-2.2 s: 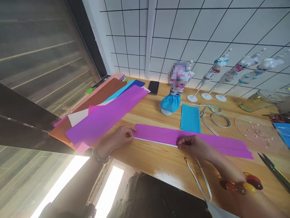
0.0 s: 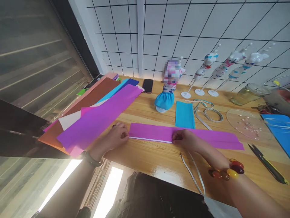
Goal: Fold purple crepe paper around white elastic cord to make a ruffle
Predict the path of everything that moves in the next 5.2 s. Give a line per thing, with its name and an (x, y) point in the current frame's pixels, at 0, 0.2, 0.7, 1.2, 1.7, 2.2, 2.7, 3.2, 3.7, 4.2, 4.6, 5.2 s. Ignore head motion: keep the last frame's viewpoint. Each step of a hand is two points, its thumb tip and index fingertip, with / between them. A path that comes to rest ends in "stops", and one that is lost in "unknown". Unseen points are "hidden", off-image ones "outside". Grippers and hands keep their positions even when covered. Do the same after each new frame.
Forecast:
white elastic cord: (171, 142) (171, 142) (172, 143) (170, 143) (170, 143) (171, 143) (175, 144) (181, 145) (181, 146) (183, 146) (182, 150) (185, 151)
left hand: (127, 135)/(125, 139) (127, 135)/(126, 138) (127, 134)/(124, 139) (124, 133)/(122, 137) (160, 148)/(162, 147) (162, 150)/(168, 144) (163, 151)/(171, 144) (162, 150)/(172, 144) (160, 149)/(171, 144) stops
right hand: (175, 143)/(174, 142) (175, 143)/(174, 142) (176, 143)/(174, 143) (175, 144)/(172, 144) (174, 144)/(172, 143) (175, 144)/(173, 143) (177, 141)/(175, 141) (190, 153)/(193, 161) (200, 180)/(204, 187) (205, 174)/(209, 179) (214, 177)/(211, 184) (231, 182)/(239, 203)

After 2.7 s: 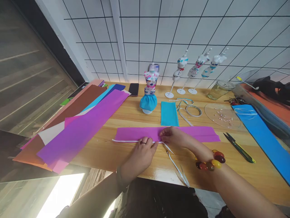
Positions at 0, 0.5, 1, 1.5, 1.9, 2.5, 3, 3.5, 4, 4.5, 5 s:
white elastic cord: (161, 143) (165, 143) (166, 143) (168, 143) (166, 147) (169, 148) (169, 145) (169, 146) (168, 145) (167, 144) (167, 143)
right hand: (162, 139)/(161, 140) (173, 149)/(176, 156) (182, 173)/(187, 179) (188, 166)/(192, 171) (191, 167)/(190, 175) (203, 170)/(213, 187) (202, 168)/(199, 172) (208, 160)/(204, 160) (211, 156)/(209, 160) (207, 150)/(209, 155) (205, 145)/(204, 147)

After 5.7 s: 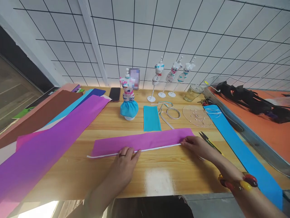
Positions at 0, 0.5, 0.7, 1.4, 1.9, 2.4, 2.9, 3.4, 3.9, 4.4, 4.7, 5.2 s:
white elastic cord: (149, 150) (148, 149) (148, 149) (147, 149) (147, 149) (149, 149) (154, 148) (157, 148) (147, 150) (149, 149) (149, 149) (146, 149)
left hand: (127, 162)/(141, 152) (125, 164)/(140, 152) (125, 163)/(140, 151) (126, 163)/(140, 152) (126, 162)/(140, 152) (131, 163)/(145, 151) (136, 155)/(150, 148) (136, 154)/(153, 147) (169, 149)/(174, 144) (169, 149)/(178, 143) (169, 148)/(181, 143) (168, 148)/(180, 144)

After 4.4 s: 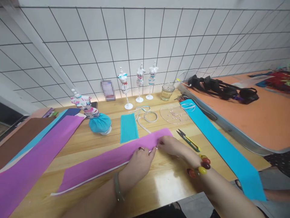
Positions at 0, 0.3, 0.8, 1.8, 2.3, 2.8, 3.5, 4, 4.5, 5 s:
white elastic cord: (126, 163) (125, 163) (122, 165) (115, 168) (122, 165) stops
right hand: (159, 147)/(161, 150) (160, 146)/(163, 149) (162, 146)/(161, 148) (184, 147)/(182, 146) (183, 148)/(183, 148) (181, 141)/(182, 144) (177, 139)/(179, 139) stops

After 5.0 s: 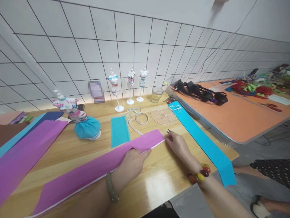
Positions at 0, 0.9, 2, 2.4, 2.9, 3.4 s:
white elastic cord: (114, 170) (111, 172) (107, 183) stops
left hand: (138, 159)/(150, 151) (139, 159)/(150, 151) (138, 162)/(146, 155) (121, 175)/(131, 164) (75, 210)/(91, 188) outside/(47, 211)
right hand: (168, 139)/(167, 140) (171, 144)/(168, 134) (165, 154)/(159, 143) (159, 159)/(152, 149) (132, 182)/(121, 172) (94, 212)/(77, 204)

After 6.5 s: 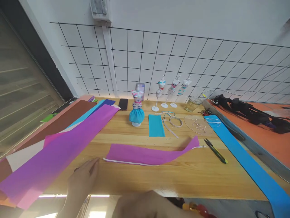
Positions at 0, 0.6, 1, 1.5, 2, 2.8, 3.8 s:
purple crepe paper strip: (153, 156) (152, 154) (149, 146) (148, 151) (149, 150) (151, 147) (152, 145)
white elastic cord: (152, 165) (151, 163) (144, 156) (148, 159) (149, 158) (151, 155) (153, 151)
left hand: (95, 162)/(98, 159) (105, 157)/(102, 166) (102, 158)/(98, 167) (103, 158)/(101, 164) (97, 154)/(103, 151) (108, 159)/(106, 150) (110, 157)/(106, 149)
right hand: outside (162, 166)/(157, 166) (149, 153)/(150, 158) (105, 166)/(103, 171) (103, 166)/(109, 168) (112, 160)/(114, 165) (113, 158)/(115, 162)

